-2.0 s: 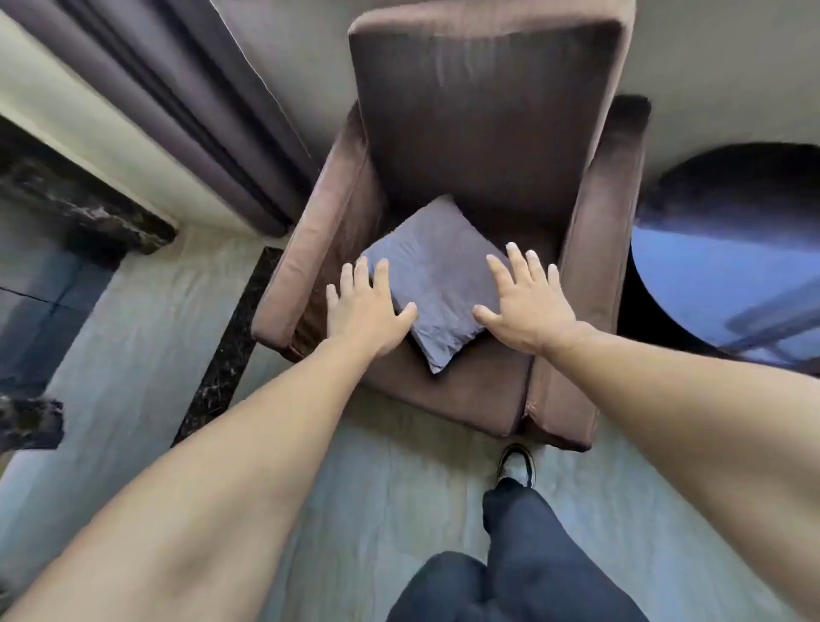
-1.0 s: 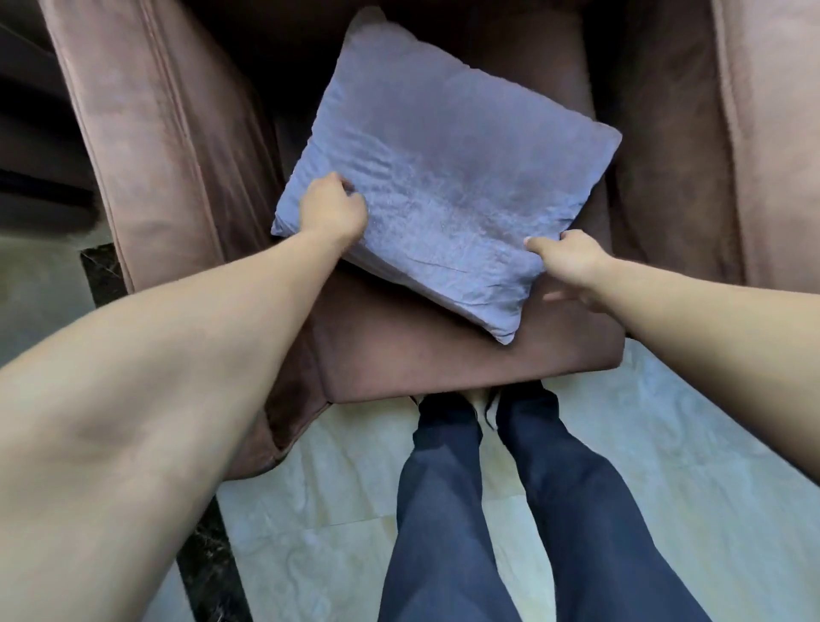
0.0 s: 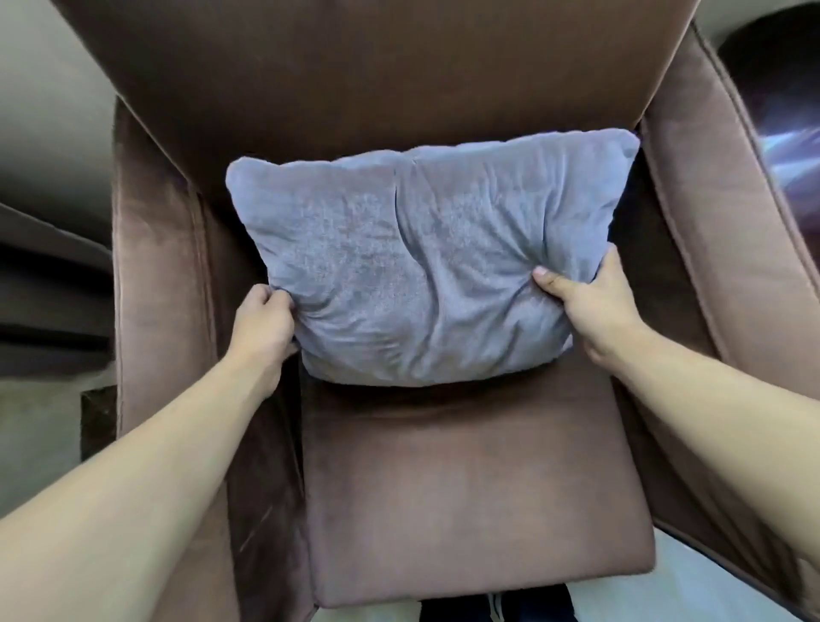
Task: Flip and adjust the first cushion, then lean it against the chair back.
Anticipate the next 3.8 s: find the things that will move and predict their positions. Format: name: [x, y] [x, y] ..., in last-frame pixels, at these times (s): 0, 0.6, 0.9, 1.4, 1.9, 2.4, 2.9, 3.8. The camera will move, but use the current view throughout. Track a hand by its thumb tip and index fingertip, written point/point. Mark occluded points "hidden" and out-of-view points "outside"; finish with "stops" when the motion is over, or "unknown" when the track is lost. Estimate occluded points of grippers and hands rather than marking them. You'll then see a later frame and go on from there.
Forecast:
wrinkled grey velvet cushion: [432, 259] [426, 236] [416, 238] [425, 253] [422, 253] [425, 253] [424, 263] [425, 246]
left hand: [285, 301]/[288, 297] [293, 276]/[270, 231] [248, 244]/[249, 221] [305, 208]/[266, 202] [267, 201]/[234, 212] [352, 214]/[308, 184] [308, 172]/[270, 208] [330, 345]/[317, 313]
right hand: [530, 276]/[566, 249] [560, 241]/[579, 188] [566, 225]/[561, 198] [398, 284]/[378, 231] [587, 235]/[565, 191] [471, 204]/[480, 161] [504, 145]/[535, 161] [547, 303]/[545, 283]

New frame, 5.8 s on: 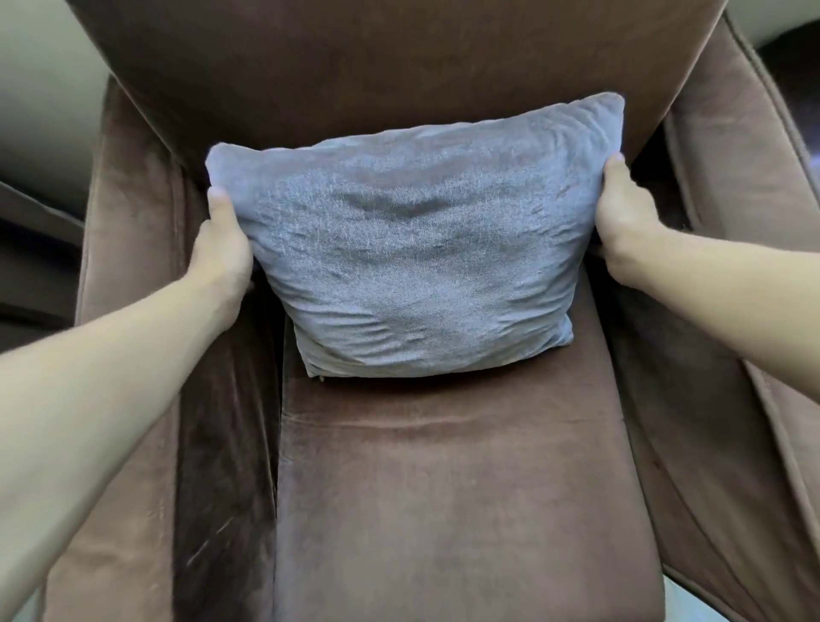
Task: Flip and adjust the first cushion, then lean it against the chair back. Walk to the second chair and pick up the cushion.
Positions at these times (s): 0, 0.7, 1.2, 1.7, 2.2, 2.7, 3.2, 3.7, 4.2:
wrinkled grey velvet cushion: [420, 244] [461, 249] [461, 249] [461, 249] hidden hidden hidden hidden hidden
left hand: [207, 177]/[236, 213] [471, 301]/[374, 228] unknown
right hand: [614, 149]/[589, 179] [558, 318]/[591, 224] unknown

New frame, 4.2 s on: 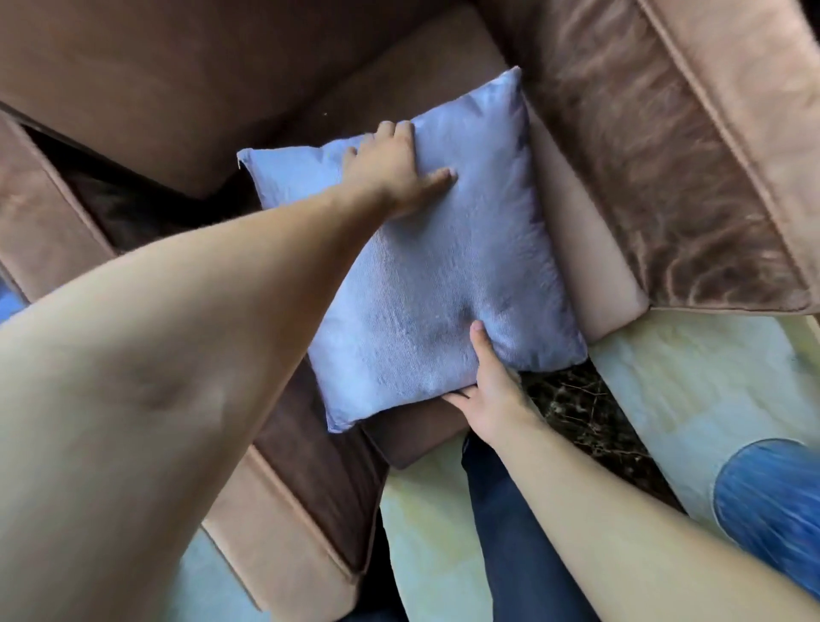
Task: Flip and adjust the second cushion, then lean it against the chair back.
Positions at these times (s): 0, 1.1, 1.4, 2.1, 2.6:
smooth grey velvet cushion: [423, 257] [315, 48] [308, 42] stops
left hand: [452, 171]/[406, 138] [197, 157]/[183, 155] [197, 147]/[162, 135] [5, 53]/[35, 71] outside/[33, 85]
right hand: [469, 319]/[474, 338] [467, 33]/outside [471, 18]/outside outside outside

